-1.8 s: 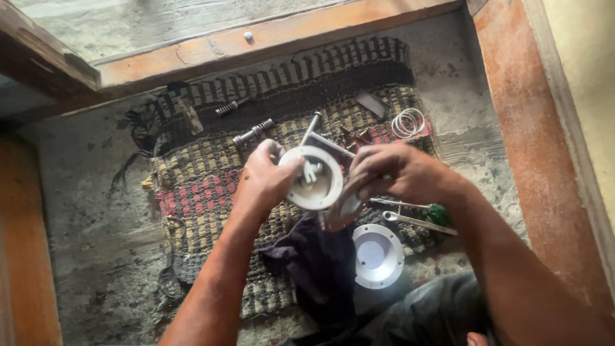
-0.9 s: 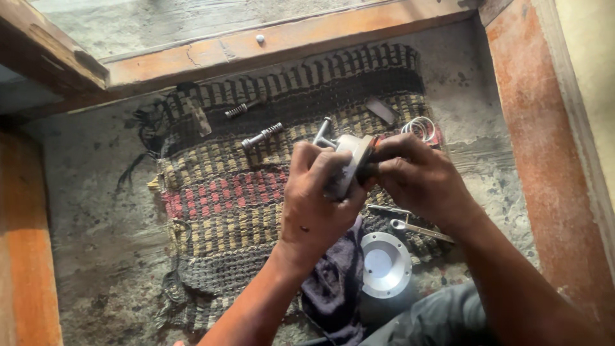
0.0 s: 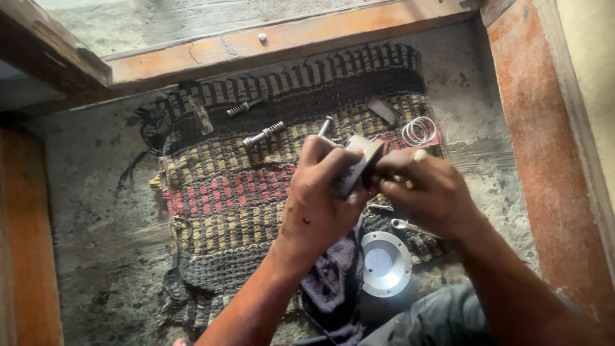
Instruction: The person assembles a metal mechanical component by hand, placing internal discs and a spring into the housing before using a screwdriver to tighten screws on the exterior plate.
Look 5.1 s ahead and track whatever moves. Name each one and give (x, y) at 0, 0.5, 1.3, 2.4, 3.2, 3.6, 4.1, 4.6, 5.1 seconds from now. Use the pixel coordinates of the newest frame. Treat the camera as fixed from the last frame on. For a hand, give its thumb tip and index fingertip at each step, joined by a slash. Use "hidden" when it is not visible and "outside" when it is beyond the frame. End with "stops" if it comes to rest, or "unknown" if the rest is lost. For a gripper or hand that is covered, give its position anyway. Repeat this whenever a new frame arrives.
round metal housing with nozzle: (354, 165) (346, 197) (335, 211) (332, 187) (335, 189) (337, 188) (326, 175) stops
brown diaphragm disc with metal center: (372, 165) (355, 209) (341, 205) (345, 187) (343, 189) (346, 185) (348, 171) (349, 167) (348, 173)
left hand: (371, 182)/(359, 153) (345, 162)/(358, 162) (324, 160)/(343, 175) (287, 155)/(340, 152) (293, 146)/(351, 150) (294, 146)/(348, 153) (299, 152)/(329, 142) (302, 155)/(326, 135) (299, 152)/(327, 134)
right hand: (374, 180)/(383, 183) (355, 195)/(359, 182) (341, 183)/(345, 175) (328, 232)/(349, 137) (339, 234)/(346, 142) (344, 233)/(368, 134) (340, 213)/(395, 107) (343, 203)/(411, 102) (339, 221)/(393, 114)

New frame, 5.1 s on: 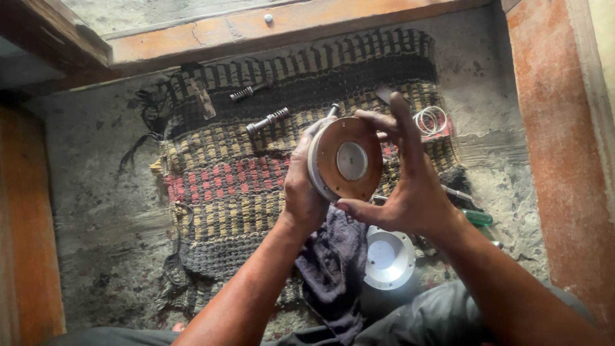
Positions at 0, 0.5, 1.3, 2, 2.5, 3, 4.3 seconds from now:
brown diaphragm disc with metal center: (351, 161) (349, 162) (332, 151) (333, 156) (338, 159) stops
wide silver coil spring: (430, 120) (430, 120) (431, 120) (347, 152) (349, 155) (351, 155) (410, 120)
left hand: (301, 139)/(330, 121) (303, 141)/(331, 123) (296, 142)/(318, 125) (291, 143)/(326, 131) (304, 144)/(332, 130) stops
right hand: (340, 209)/(399, 97) (334, 216)/(379, 104) (423, 110)/(470, 62) (342, 181)/(352, 112) (339, 181)/(358, 113) (342, 182)/(358, 114) (398, 125)/(396, 94)

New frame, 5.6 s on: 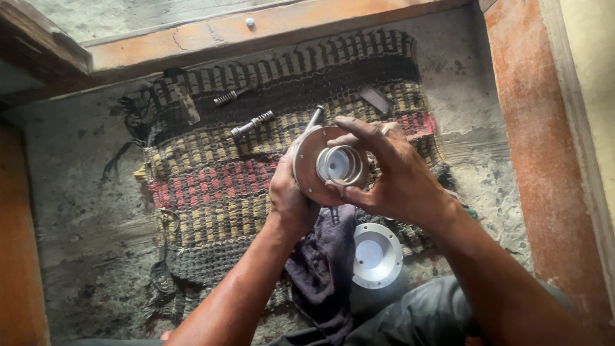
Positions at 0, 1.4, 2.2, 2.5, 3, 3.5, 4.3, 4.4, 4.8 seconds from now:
round metal housing with nozzle: (325, 169) (304, 157) (305, 155) (311, 156) (332, 168) (333, 167) (330, 171) stops
brown diaphragm disc with metal center: (332, 165) (306, 149) (308, 150) (316, 152) (337, 165) (337, 165) (332, 168) stops
wide silver coil spring: (340, 165) (309, 139) (312, 146) (320, 148) (343, 164) (343, 163) (338, 166) stops
domed silver cover plate: (374, 256) (439, 130) (401, 122) (386, 150) (400, 153) stops
left hand: (293, 146)/(319, 129) (251, 127)/(303, 114) (254, 130)/(299, 117) (264, 130)/(302, 122) (290, 146)/(329, 133) (293, 146)/(327, 134) (289, 150)/(290, 149) (300, 155)/(299, 152) (307, 162)/(305, 154)
right hand: (332, 191)/(340, 119) (456, 117)/(436, 98) (404, 136)/(402, 114) (369, 167)/(367, 100) (336, 213)/(364, 99) (336, 212)/(363, 104) (332, 207)/(352, 115) (332, 205)/(354, 113) (329, 211)/(350, 115)

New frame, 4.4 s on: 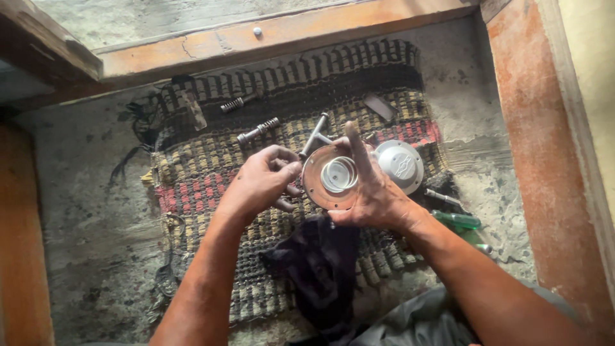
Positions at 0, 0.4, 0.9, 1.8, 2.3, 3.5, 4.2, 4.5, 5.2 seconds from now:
brown diaphragm disc with metal center: (333, 177) (332, 179) (334, 179) (335, 179) (325, 187) hidden hidden hidden hidden
domed silver cover plate: (397, 167) (397, 167) (397, 167) (395, 167) (358, 163) (336, 173) (329, 174) (329, 175) (332, 183)
left hand: (300, 164)/(299, 160) (307, 171)/(305, 163) (309, 175)/(306, 165) (310, 178)/(312, 159) (311, 177)/(313, 158) (311, 172)/(311, 157) (341, 173)/(302, 160) (335, 173)/(304, 148) (334, 182)/(320, 161)
right hand: (331, 214)/(354, 124) (329, 220)/(350, 125) (331, 221)/(352, 124) (389, 201)/(395, 136) (347, 207)/(348, 135) (333, 222)/(330, 154) (322, 218)/(322, 154) (321, 222)/(323, 157) (368, 185)/(366, 124)

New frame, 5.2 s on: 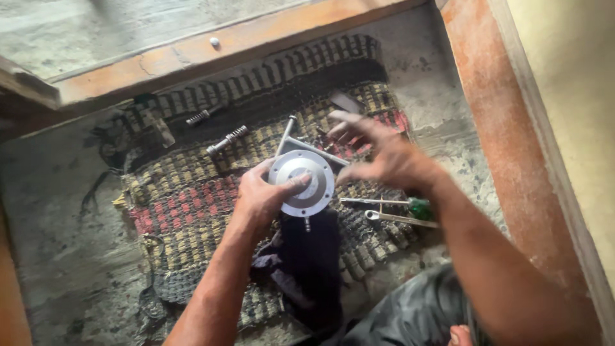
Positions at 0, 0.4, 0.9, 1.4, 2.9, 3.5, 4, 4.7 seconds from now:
small brass screw: hidden (345, 149) (348, 146) (335, 171) (333, 165) (334, 169) (333, 163) hidden
left hand: (308, 181)/(293, 162) (319, 192)/(301, 163) (318, 190)/(298, 163) (315, 185)/(300, 164) (323, 178)/(300, 166) stops
right hand: (339, 180)/(331, 120) (339, 158)/(327, 148) (353, 144)/(349, 144) (339, 176)/(335, 171) (329, 165)/(338, 167) (336, 171)/(337, 164) (330, 162)/(336, 160) (327, 156)/(344, 166)

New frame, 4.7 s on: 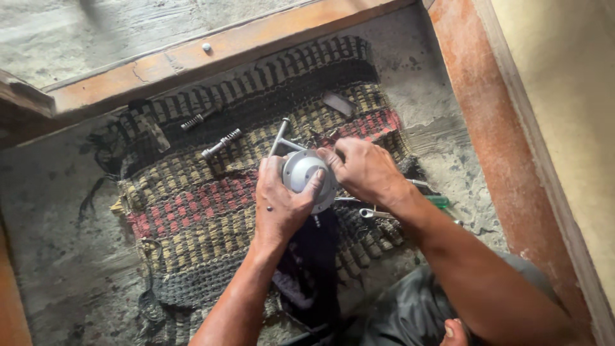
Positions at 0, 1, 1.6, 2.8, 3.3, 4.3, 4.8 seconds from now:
small brass screw: hidden hidden hidden hidden (332, 134) (328, 138) (310, 134)
left hand: (321, 174)/(293, 162) (322, 172)/(295, 162) (322, 171)/(294, 163) (323, 171)/(295, 163) (322, 172)/(295, 165) (324, 173)/(292, 154) (324, 175)/(291, 150)
right hand: (322, 154)/(339, 163) (326, 161)/(333, 157) (334, 144)/(338, 166) (328, 154)/(335, 156) (345, 131)/(337, 130) (327, 132)/(329, 131) (314, 130)/(311, 130)

